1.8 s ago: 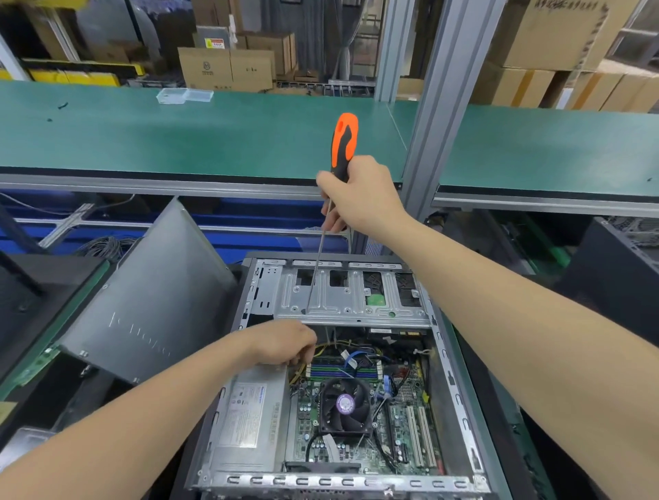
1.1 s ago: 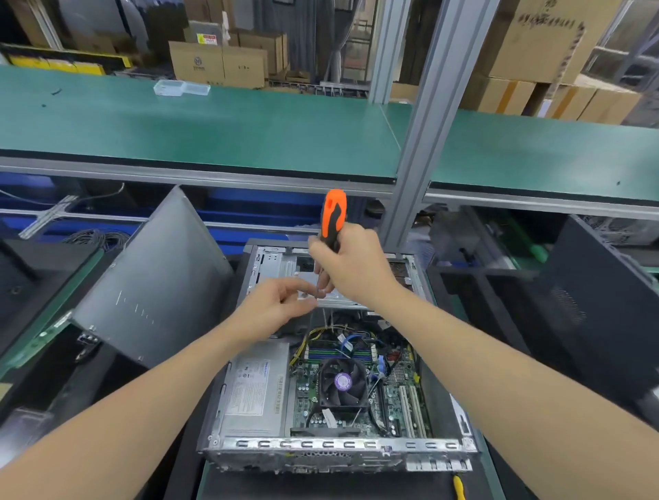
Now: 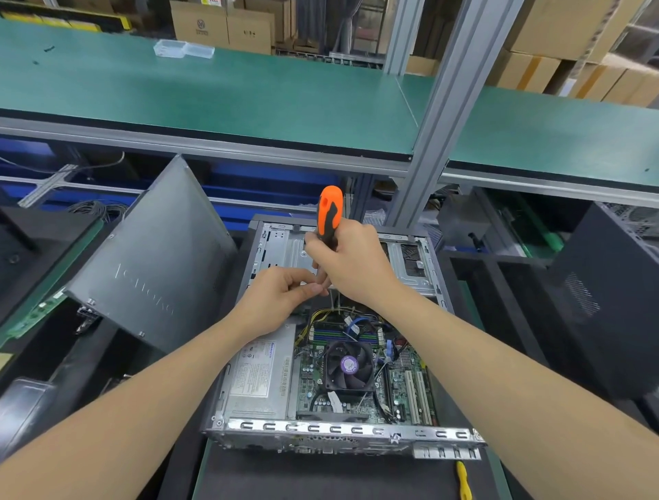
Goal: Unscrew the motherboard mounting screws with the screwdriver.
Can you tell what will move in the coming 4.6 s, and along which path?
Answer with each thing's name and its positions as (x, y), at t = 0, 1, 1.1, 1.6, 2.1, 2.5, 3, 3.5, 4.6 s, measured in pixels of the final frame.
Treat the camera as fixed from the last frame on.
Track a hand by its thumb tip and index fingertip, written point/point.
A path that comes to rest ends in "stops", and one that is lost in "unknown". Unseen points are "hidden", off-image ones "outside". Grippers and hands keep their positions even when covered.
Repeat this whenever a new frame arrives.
left hand: (319, 283)/(326, 289) (316, 276)/(322, 284) (317, 276)/(322, 285) (327, 257)/(339, 247) (322, 253)/(327, 261) (326, 253)/(338, 255) (326, 244)/(340, 245) (328, 249)/(339, 255) (329, 251)/(340, 257)
right hand: (313, 234)/(326, 254) (299, 232)/(335, 250) (301, 193)/(345, 210) (313, 219)/(335, 214) (337, 230)/(323, 242) (276, 193)/(338, 211) (333, 234)/(322, 231) (275, 218)/(309, 204) (291, 204)/(325, 203)

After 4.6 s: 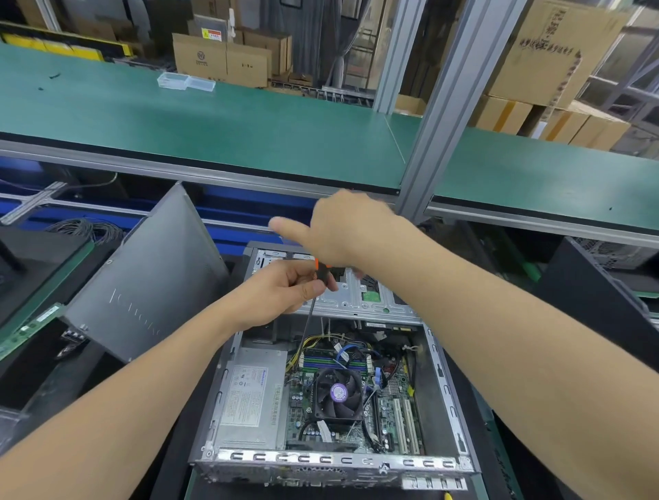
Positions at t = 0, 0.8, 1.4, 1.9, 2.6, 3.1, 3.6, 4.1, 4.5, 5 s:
orange and black screwdriver: (319, 271) (311, 272) (310, 275) (311, 272) (311, 267) (309, 279) (314, 268) (310, 282) (312, 279) (304, 272)
right hand: (289, 236)/(320, 236) (324, 272)/(310, 270) (293, 256)/(312, 252) (321, 270)/(309, 268) (316, 268)/(311, 267) (270, 257)/(307, 252) (317, 277)/(313, 267) (275, 277)/(303, 259) (302, 258)/(320, 257) (320, 267)/(307, 282)

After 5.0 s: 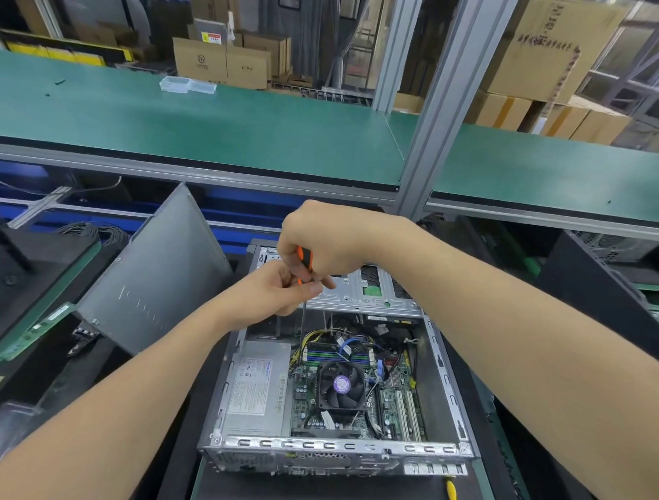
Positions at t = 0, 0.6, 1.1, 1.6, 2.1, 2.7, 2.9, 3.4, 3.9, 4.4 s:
orange and black screwdriver: (306, 265) (309, 273) (315, 266) (316, 270) (318, 267) (312, 270) (305, 261) (316, 239) (359, 198) (388, 183)
left hand: (321, 282)/(330, 284) (325, 281)/(329, 284) (319, 279)/(327, 278) (323, 281)/(331, 278) (321, 279)/(321, 278) (323, 281)/(327, 270) (321, 289)/(322, 283) (297, 310)/(310, 307) (313, 339)/(313, 327) (316, 341)/(310, 337)
right hand: (321, 260)/(309, 274) (296, 247)/(317, 247) (329, 256)/(319, 271) (296, 243)/(317, 251) (333, 256)/(320, 269) (291, 238)/(317, 237) (295, 260)/(293, 242) (305, 243)/(315, 250) (346, 204)/(351, 214) (375, 189)/(378, 198)

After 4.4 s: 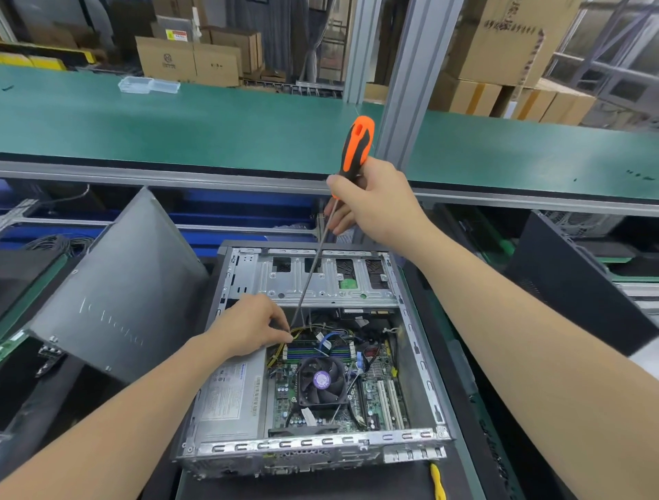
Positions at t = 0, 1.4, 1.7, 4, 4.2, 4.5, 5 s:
orange and black screwdriver: (348, 173) (282, 272) (281, 269) (283, 327) (280, 330) (284, 323) (283, 331)
left hand: (293, 338)/(287, 335) (288, 327)/(273, 343) (287, 326)/(276, 340) (288, 360)/(277, 348) (291, 354)/(305, 330) (288, 348)/(302, 324) (289, 352)/(281, 346)
right hand: (335, 181)/(339, 190) (270, 281)/(277, 288) (269, 280)/(276, 286) (240, 291)/(247, 300) (254, 303)/(284, 308) unknown

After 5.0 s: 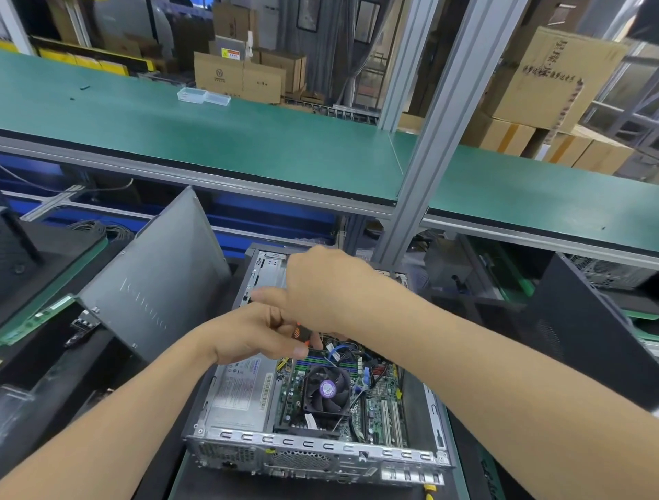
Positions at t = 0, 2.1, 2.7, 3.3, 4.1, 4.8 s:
orange and black screwdriver: (302, 332) (301, 328) (295, 316) (299, 328) (299, 321) (295, 315)
left hand: (305, 352)/(295, 348) (304, 352)/(304, 342) (303, 346)/(314, 334) (303, 344)/(303, 341) (305, 344)/(317, 333) (303, 344)/(312, 331)
right hand: (250, 288)/(309, 294) (248, 296)/(307, 297) (298, 321)/(287, 319) (246, 295)/(313, 309) (289, 316)/(279, 309) (295, 319)/(290, 315)

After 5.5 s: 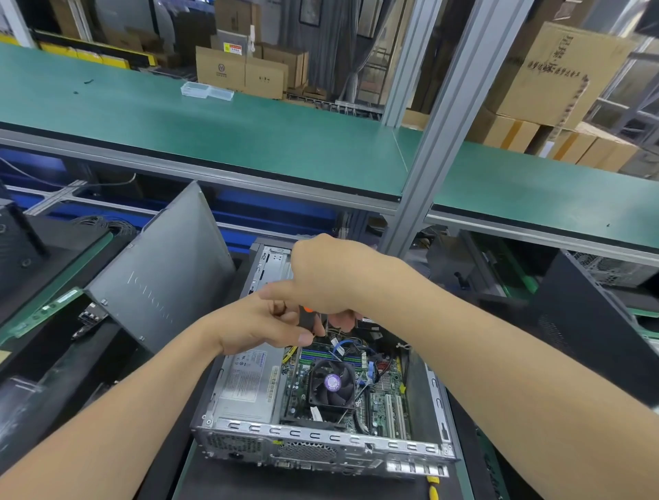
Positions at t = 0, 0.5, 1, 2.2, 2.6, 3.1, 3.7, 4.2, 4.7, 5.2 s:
orange and black screwdriver: (307, 315) (304, 305) (298, 288) (329, 237) (419, 195) (460, 202) (439, 261) (444, 278) (437, 280) (431, 286)
left hand: (310, 342)/(303, 338) (312, 340)/(320, 327) (289, 335)/(267, 325) (289, 320)/(301, 321) (343, 371)/(338, 352) (346, 352)/(341, 357) (370, 384)/(372, 392) (361, 359)/(350, 352) (357, 361)/(355, 361) (362, 360)/(356, 360)
right hand: (259, 284)/(315, 297) (295, 317)/(292, 305) (285, 291)/(293, 287) (317, 244)/(321, 248) (404, 200)/(407, 206) (442, 206)/(444, 210) (428, 262)/(436, 267) (433, 275)/(441, 281) (424, 278)/(432, 285) (419, 282)/(427, 290)

